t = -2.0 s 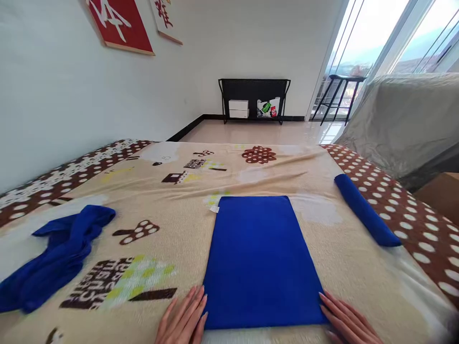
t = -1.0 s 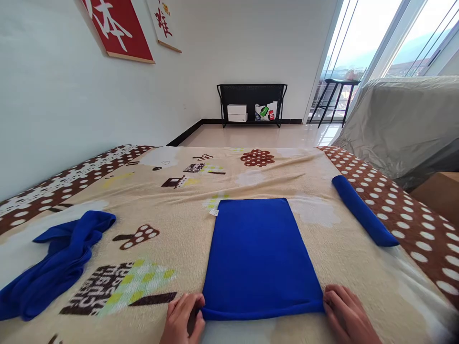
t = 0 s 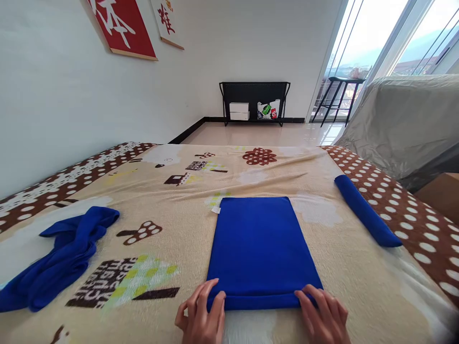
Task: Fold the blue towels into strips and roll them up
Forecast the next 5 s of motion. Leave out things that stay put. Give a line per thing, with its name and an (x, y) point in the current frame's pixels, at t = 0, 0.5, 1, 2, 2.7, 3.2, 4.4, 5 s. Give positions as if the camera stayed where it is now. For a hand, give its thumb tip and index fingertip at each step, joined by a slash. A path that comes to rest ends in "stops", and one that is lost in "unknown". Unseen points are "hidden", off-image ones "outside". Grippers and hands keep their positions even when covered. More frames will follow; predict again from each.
left hand: (220, 304)/(226, 299) (261, 315)/(274, 305) (221, 318)/(232, 291) (196, 305)/(203, 302) (246, 303)/(256, 292) (222, 308)/(234, 286) (206, 304)/(220, 293) (205, 312)/(215, 300)
right hand: (306, 307)/(297, 294) (288, 319)/(271, 302) (308, 323)/(300, 290) (330, 304)/(322, 297) (303, 309)/(292, 299) (311, 311)/(297, 288) (319, 303)/(311, 287) (322, 311)/(318, 299)

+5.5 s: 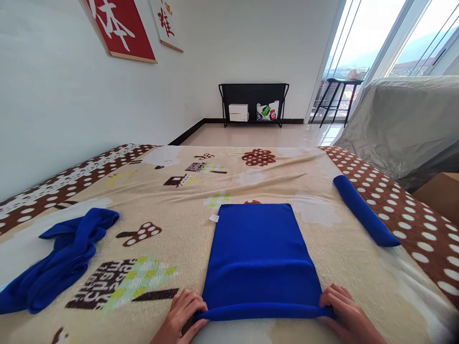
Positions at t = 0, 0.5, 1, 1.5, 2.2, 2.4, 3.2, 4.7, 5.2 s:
left hand: (206, 317)/(205, 317) (214, 305)/(226, 297) (208, 312)/(224, 298) (198, 307)/(205, 305) (228, 297)/(233, 273) (231, 299)/(243, 276) (256, 283)/(260, 257) (223, 204)/(224, 206) (221, 203)/(222, 203)
right hand: (318, 313)/(323, 313) (314, 306)/(301, 296) (319, 312)/(306, 297) (323, 304)/(316, 297) (296, 299)/(294, 272) (291, 298)/(286, 273) (273, 286)/(265, 261) (291, 204)/(294, 207) (290, 203)/(293, 207)

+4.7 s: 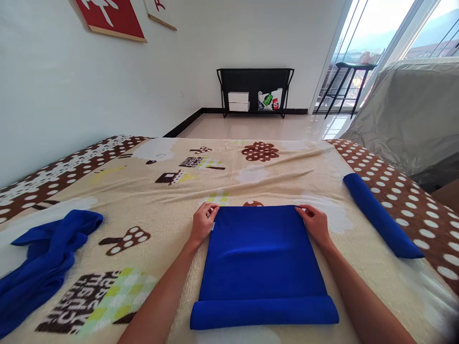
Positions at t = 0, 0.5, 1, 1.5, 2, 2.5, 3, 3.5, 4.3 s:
left hand: (219, 207)/(220, 209) (217, 206)/(218, 206) (228, 219)/(233, 209) (231, 228)/(234, 213) (214, 223)/(226, 211) (211, 226)/(218, 216) (198, 341)/(220, 319) (192, 326)/(210, 313) (223, 311)/(226, 282)
right hand: (296, 208)/(299, 210) (296, 206)/(299, 209) (288, 215)/(287, 209) (280, 228)/(277, 213) (295, 219)/(287, 210) (308, 227)/(300, 217) (326, 326)/(312, 302) (327, 321)/(316, 305) (295, 318)/(289, 286)

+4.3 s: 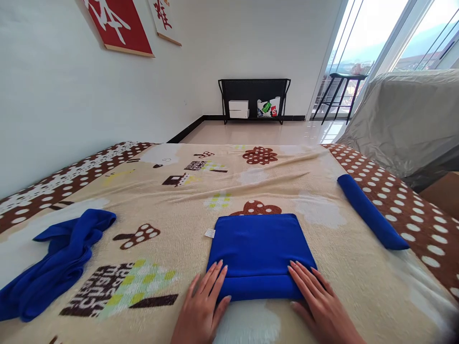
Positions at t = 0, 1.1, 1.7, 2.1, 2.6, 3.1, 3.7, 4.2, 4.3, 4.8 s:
blue towel: (260, 259) (261, 258) (261, 257) (261, 258) (261, 258) (261, 254) (261, 269) (261, 264) stops
left hand: (229, 294)/(232, 268) (227, 271)/(229, 250) (225, 248)/(225, 230) (251, 243)/(255, 224) (219, 256)/(229, 240) (205, 293)/(223, 277) (214, 299)/(231, 279) (229, 287)/(232, 262) (231, 288)/(237, 263) (233, 261)/(231, 241)
right hand: (293, 301)/(288, 271) (292, 272)/(290, 248) (293, 249)/(288, 231) (273, 244)/(267, 225) (303, 249)/(294, 232) (315, 285)/(301, 270) (318, 287)/(301, 271) (294, 288)/(290, 258) (290, 290)/(284, 260) (285, 259)/(282, 239)

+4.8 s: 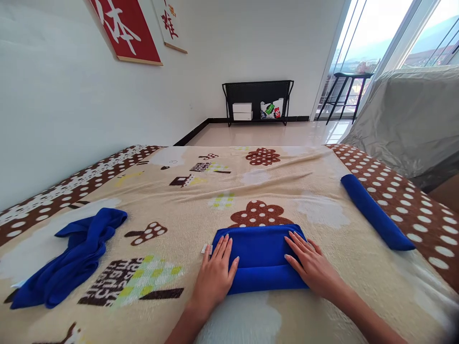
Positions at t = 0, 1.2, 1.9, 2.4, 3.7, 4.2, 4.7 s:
left hand: (235, 258)/(234, 239) (212, 296)/(226, 279) (236, 288)/(253, 265) (209, 287)/(224, 266) (236, 272)/(245, 251) (220, 274)/(227, 251) (220, 274)/(227, 251)
right hand: (286, 257)/(284, 238) (319, 292)/(305, 269) (299, 284)/(279, 265) (318, 283)/(302, 263) (285, 269)/(275, 250) (300, 272)/(291, 247) (300, 271)/(291, 248)

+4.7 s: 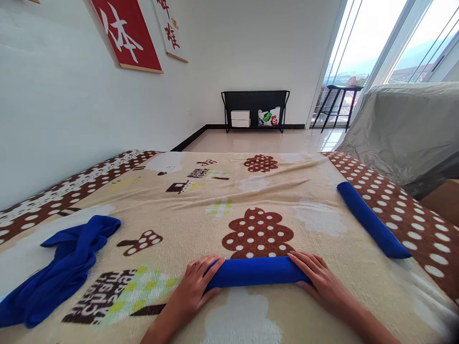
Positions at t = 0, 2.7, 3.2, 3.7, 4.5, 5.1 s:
blue towel: (257, 271) (351, 210) (353, 214) stops
blue towel: (65, 268) (65, 268) (65, 268) (87, 269) (298, 258) (298, 253)
left hand: (218, 285)/(225, 261) (311, 343)/(319, 335) (127, 260)/(118, 249) (123, 247)/(118, 249) (278, 263)/(276, 260) (292, 286)/(278, 282)
right hand: (300, 281)/(290, 257) (370, 241)/(359, 234) unknown

